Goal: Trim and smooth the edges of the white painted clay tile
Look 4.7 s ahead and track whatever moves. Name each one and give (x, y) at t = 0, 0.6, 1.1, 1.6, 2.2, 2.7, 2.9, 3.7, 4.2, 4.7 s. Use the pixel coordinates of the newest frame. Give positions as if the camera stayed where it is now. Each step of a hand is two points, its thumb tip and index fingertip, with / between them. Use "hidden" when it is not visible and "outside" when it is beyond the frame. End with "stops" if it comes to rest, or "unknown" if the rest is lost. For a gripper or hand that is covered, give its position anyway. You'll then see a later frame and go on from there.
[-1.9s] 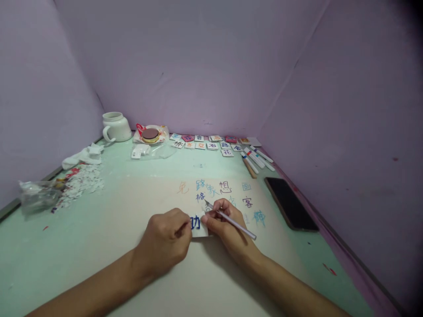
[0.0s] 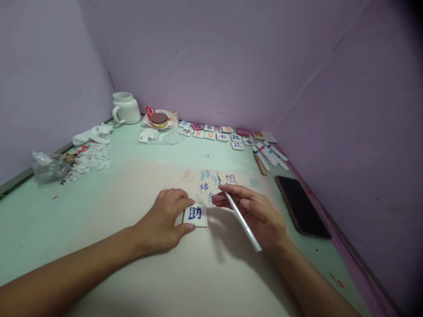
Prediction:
silver craft knife: (238, 213) (230, 231) (220, 231) (217, 230) (215, 228) (214, 230) (214, 229) (214, 228) (216, 226) (218, 227)
left hand: (192, 224)/(196, 208) (189, 234)/(198, 212) (187, 233)/(199, 216) (188, 233)/(200, 220) stops
right hand: (235, 200)/(222, 189) (225, 231)/(219, 230) (221, 231)/(215, 233) (221, 229)/(215, 232) (219, 228)/(214, 231) (220, 229)/(216, 233) (220, 229)/(216, 232) (219, 227)/(215, 230) (222, 223)/(219, 228) (221, 225)/(218, 227)

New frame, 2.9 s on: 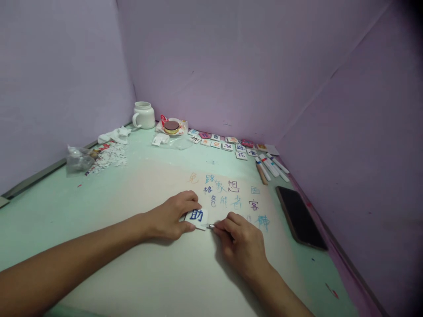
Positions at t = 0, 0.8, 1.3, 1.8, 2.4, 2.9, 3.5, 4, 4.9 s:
silver craft knife: (215, 227) (215, 226) (217, 224) (219, 226) (223, 221) (222, 220) (224, 215) (225, 212) (227, 212)
right hand: (221, 227)/(216, 230) (220, 225)/(216, 228) (223, 222)/(219, 227) (222, 223)/(219, 226) (223, 220)/(221, 223) (222, 220)/(220, 223) (225, 215)/(223, 217) (225, 214)/(224, 217) (227, 211)/(225, 213)

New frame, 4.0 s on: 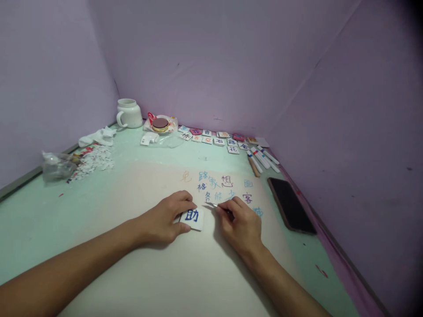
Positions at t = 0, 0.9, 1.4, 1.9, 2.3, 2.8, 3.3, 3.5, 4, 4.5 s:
silver craft knife: (220, 209) (222, 208) (221, 223) (226, 217) (222, 221) (218, 218) (222, 206) (220, 216) stops
left hand: (191, 225)/(198, 216) (187, 223)/(201, 210) (193, 225)/(198, 206) (192, 225)/(198, 207) (190, 225)/(199, 207) (191, 226)/(197, 207) (191, 226)/(197, 213) stops
right hand: (220, 210)/(219, 213) (222, 207)/(220, 210) (219, 220)/(217, 223) (224, 216)/(223, 219) (220, 218)/(218, 221) (217, 216)/(216, 219) (222, 209)/(220, 212) (219, 214)/(217, 218) stops

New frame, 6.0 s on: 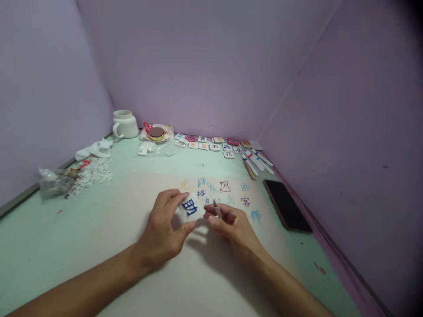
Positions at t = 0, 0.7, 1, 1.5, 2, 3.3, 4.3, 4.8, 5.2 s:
white clay tile with blue 助 character: (192, 209) (190, 216) (187, 218) (184, 221) (187, 218) (189, 224) stops
silver craft knife: (219, 211) (203, 213) (198, 223) (198, 224) (206, 210) (211, 214) (212, 218) (213, 212) (212, 214)
left hand: (191, 218)/(188, 196) (184, 214)/(188, 219) (183, 217)/(185, 222) (177, 220)/(180, 222) (174, 214)/(174, 218) (187, 232)/(190, 213) (184, 230)/(195, 215) stops
right hand: (207, 217)/(205, 211) (194, 214)/(194, 220) (195, 221)/(185, 218) (195, 225)/(184, 223) (194, 213)/(204, 228) (210, 213)/(207, 215) (211, 216)/(209, 220) (213, 213)/(211, 216) (214, 213)/(212, 217)

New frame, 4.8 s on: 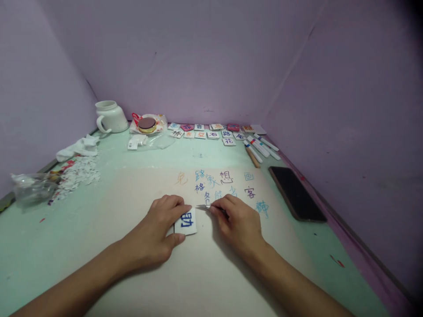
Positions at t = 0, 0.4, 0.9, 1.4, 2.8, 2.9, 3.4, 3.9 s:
silver craft knife: (213, 208) (213, 210) (232, 195) (233, 193) (215, 214) (212, 219) (214, 216) (251, 185)
left hand: (182, 232)/(194, 214) (183, 231)/(195, 213) (176, 213)/(177, 195) (181, 229)/(186, 213) (183, 228)/(192, 217) stops
right hand: (214, 209)/(212, 212) (215, 209)/(213, 213) (228, 191)/(224, 195) (227, 190)/(223, 194) (215, 213)/(212, 215) (213, 217)/(209, 219) (213, 213)/(211, 215) (240, 187)/(248, 183)

